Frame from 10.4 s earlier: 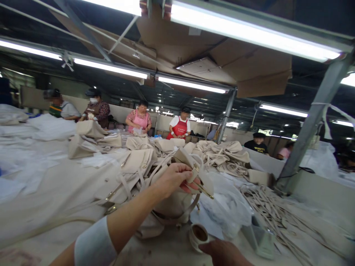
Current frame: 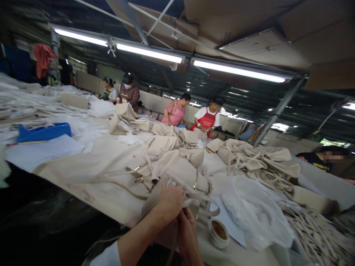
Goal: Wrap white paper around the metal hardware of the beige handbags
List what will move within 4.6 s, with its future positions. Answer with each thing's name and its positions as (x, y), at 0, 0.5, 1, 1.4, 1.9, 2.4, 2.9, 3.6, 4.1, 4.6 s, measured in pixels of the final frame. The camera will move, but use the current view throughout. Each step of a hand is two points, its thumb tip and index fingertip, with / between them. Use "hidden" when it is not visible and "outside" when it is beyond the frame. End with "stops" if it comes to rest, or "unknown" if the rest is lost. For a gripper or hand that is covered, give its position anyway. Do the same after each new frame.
beige handbag: (172, 203) (171, 206) (171, 207) (171, 206) (172, 208) (171, 208) (173, 206) (172, 208) (176, 202) (181, 195)
beige leather tag with metal ornament: (175, 235) (170, 227) (168, 228) (169, 227) (166, 230) (167, 228) (167, 230) (160, 245) (170, 209) (177, 213)
left hand: (184, 195)/(183, 198) (166, 225)/(172, 227) (167, 233)/(165, 231) (164, 237)/(164, 232) (163, 236)/(162, 229) (168, 241)/(168, 235) (168, 231)/(162, 221) (170, 230)/(167, 227) (187, 182)/(184, 189) (187, 204)/(185, 196)
right hand: (178, 206)/(177, 202) (168, 237)/(165, 233) (168, 230)/(176, 215) (170, 232)/(176, 220) (168, 238)/(166, 232) (168, 234)/(166, 234) (167, 236)/(166, 238) (152, 255)/(154, 240) (184, 211)/(188, 201) (212, 231)/(213, 225)

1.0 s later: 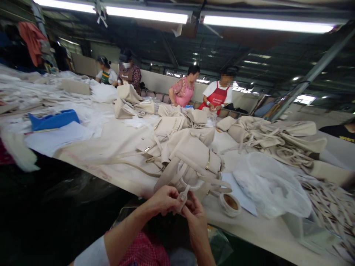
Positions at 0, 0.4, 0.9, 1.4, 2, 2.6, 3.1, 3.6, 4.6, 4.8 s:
beige handbag: (183, 183) (183, 183) (183, 184) (184, 184) (184, 183) (184, 185) (187, 179) (191, 173) stops
beige leather tag with metal ornament: (181, 201) (183, 200) (180, 203) (181, 200) (180, 202) (175, 214) (182, 185) (189, 188) (191, 185) (191, 185)
left hand: (181, 205)/(179, 203) (179, 208)/(178, 204) (178, 207)/(176, 202) (182, 211)/(182, 206) (182, 203)/(176, 195) (184, 203)/(180, 200) (199, 160)/(196, 167) (199, 180)/(197, 173) (195, 182)/(191, 179) (195, 181)/(192, 179)
right hand: (182, 202)/(188, 190) (184, 204)/(189, 194) (182, 209)/(180, 204) (182, 206)/(180, 205) (181, 207)/(180, 208) (168, 221)/(169, 210) (197, 186)/(200, 177) (223, 202)/(225, 197) (239, 196)/(239, 193) (241, 196)/(240, 193)

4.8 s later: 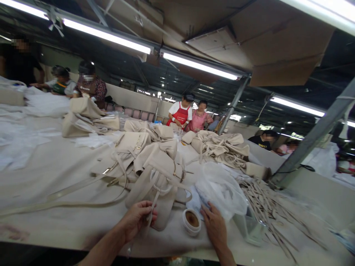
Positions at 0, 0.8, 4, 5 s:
beige leather tag with metal ornament: (151, 214) (151, 215) (149, 217) (144, 222)
white wrapping paper sheet: (197, 201) (197, 201) hidden (127, 227)
left hand: (155, 208)/(152, 206) (153, 207)/(152, 205) (149, 222)/(145, 226) (141, 227)/(143, 220)
right hand: (203, 210)/(202, 207) (206, 235)/(202, 224) unknown

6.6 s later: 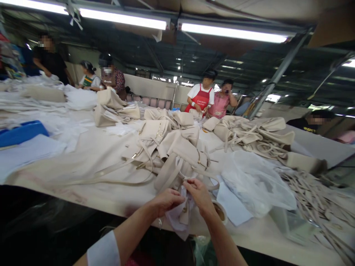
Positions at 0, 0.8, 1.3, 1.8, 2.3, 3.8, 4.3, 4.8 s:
white wrapping paper sheet: (179, 217) (194, 210) (197, 208) (196, 207) (192, 214) (198, 213) (199, 216) (198, 208)
left hand: (187, 202)/(181, 202) (194, 204)/(195, 200) (196, 202)/(197, 199) (197, 203)/(196, 202) (192, 207)/(196, 206) (196, 204)/(197, 196) stops
right hand: (184, 182)/(186, 183) (193, 214)/(195, 204) (201, 225)/(204, 222) (195, 209)/(194, 217) unknown

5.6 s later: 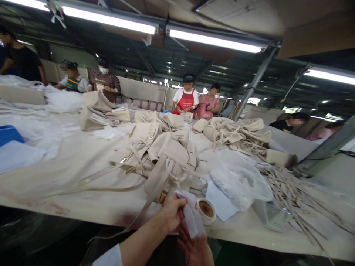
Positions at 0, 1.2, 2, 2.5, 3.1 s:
white wrapping paper sheet: (192, 216) (169, 215) (167, 213) (165, 218) (168, 221)
left hand: (188, 201)/(187, 197) (178, 199)/(176, 201) (168, 195)/(171, 198) (173, 195)/(170, 196) (174, 195)/(169, 196)
right hand: (200, 228)/(190, 223) (183, 208)/(177, 215) (170, 193)/(172, 196) (172, 190)/(171, 196) (170, 189)/(168, 191)

